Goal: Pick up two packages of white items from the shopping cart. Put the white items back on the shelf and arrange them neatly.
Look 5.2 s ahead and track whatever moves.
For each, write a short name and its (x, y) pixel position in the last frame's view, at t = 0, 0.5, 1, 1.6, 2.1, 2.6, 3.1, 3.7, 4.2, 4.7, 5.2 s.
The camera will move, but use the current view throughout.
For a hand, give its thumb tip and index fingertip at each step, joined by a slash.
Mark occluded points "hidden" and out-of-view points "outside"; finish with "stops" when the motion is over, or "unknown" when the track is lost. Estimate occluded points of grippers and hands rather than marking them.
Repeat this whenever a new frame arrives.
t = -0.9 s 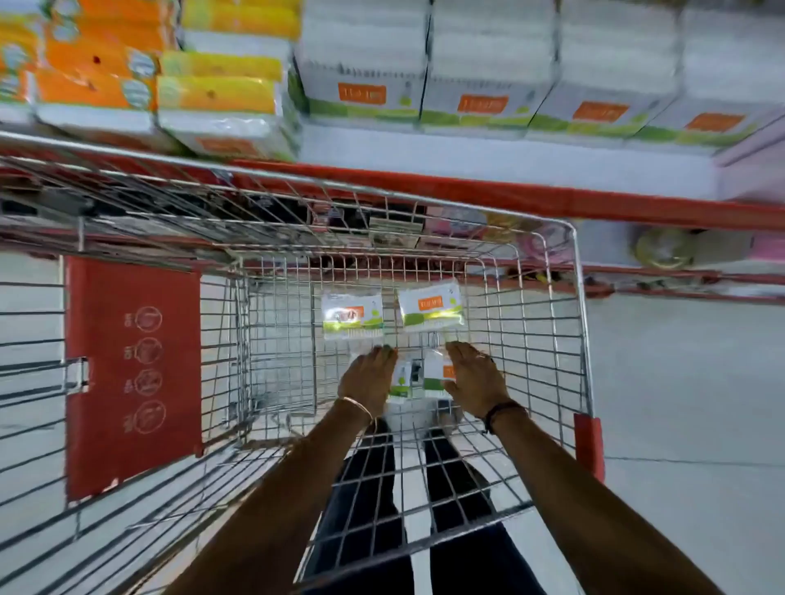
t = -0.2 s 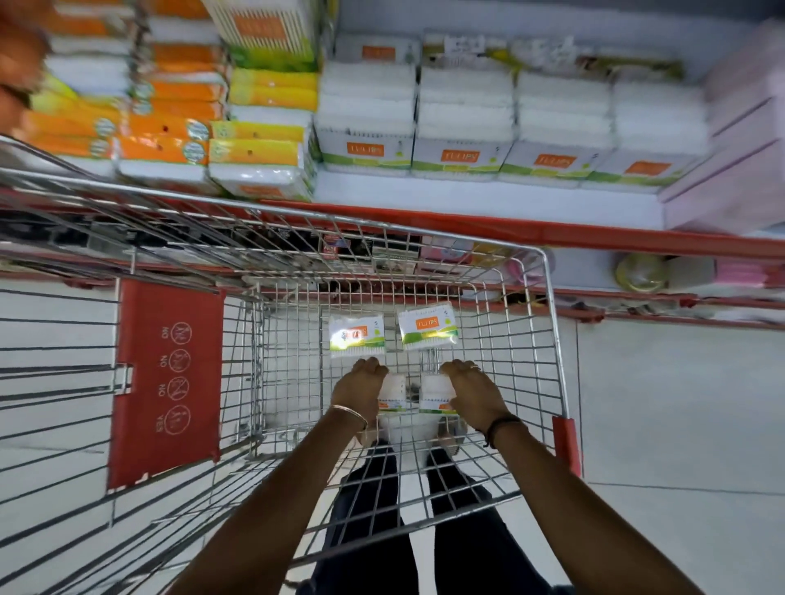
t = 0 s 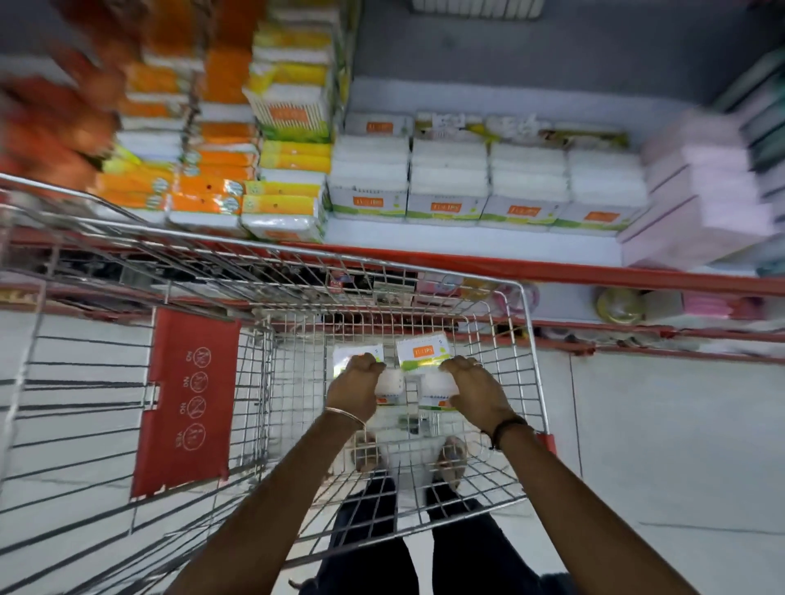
white Tulips cotton swab pack: (388, 385) (385, 267) (376, 218) (369, 213) stops
white Tulips cotton swab pack: (438, 389) (454, 269) (433, 222) (444, 222) stops
white Tulips cotton swab pack: (352, 357) (352, 357) (352, 357) (352, 357) (352, 357) (369, 366) (382, 361) (487, 287) (570, 226) (550, 232) (537, 226)
white Tulips cotton swab pack: (423, 351) (423, 351) (423, 351) (423, 351) (423, 351) (412, 357) (423, 359) (552, 280) (618, 220) (595, 236) (609, 236)
left hand: (367, 391)/(382, 362) (359, 278)/(370, 228) (346, 232)/(367, 190) (368, 250)/(378, 227) (362, 363)/(362, 338) (360, 381)/(356, 341) (362, 373)/(375, 343) (463, 295)/(476, 244) (535, 242)/(564, 193) (516, 245)/(546, 200) (538, 221)/(522, 244)
right hand: (454, 397)/(442, 364) (473, 280)/(463, 232) (460, 233)/(437, 191) (424, 256)/(424, 224) (413, 352)/(416, 325) (419, 369)/(417, 331) (435, 369)/(426, 336) (572, 296)/(557, 248) (641, 234)/(632, 187) (614, 251)/(601, 206) (619, 229)/(599, 255)

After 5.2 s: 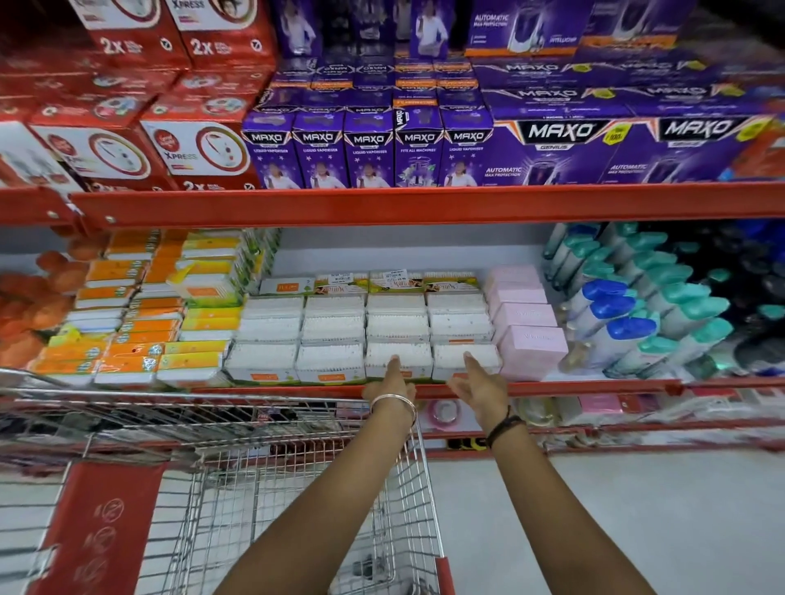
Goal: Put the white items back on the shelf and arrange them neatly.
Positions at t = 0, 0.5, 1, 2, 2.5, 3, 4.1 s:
left hand: (396, 356)/(390, 374) (402, 344)/(390, 365) (300, 356)/(307, 379) (260, 350)/(255, 366) (259, 323)/(255, 316) (281, 321)/(279, 296) (390, 337)/(378, 303)
right hand: (464, 356)/(461, 376) (460, 347)/(469, 355) (390, 373)/(388, 390) (317, 354)/(345, 364) (321, 325)/(338, 316) (305, 321)/(322, 294) (415, 324)/(431, 298)

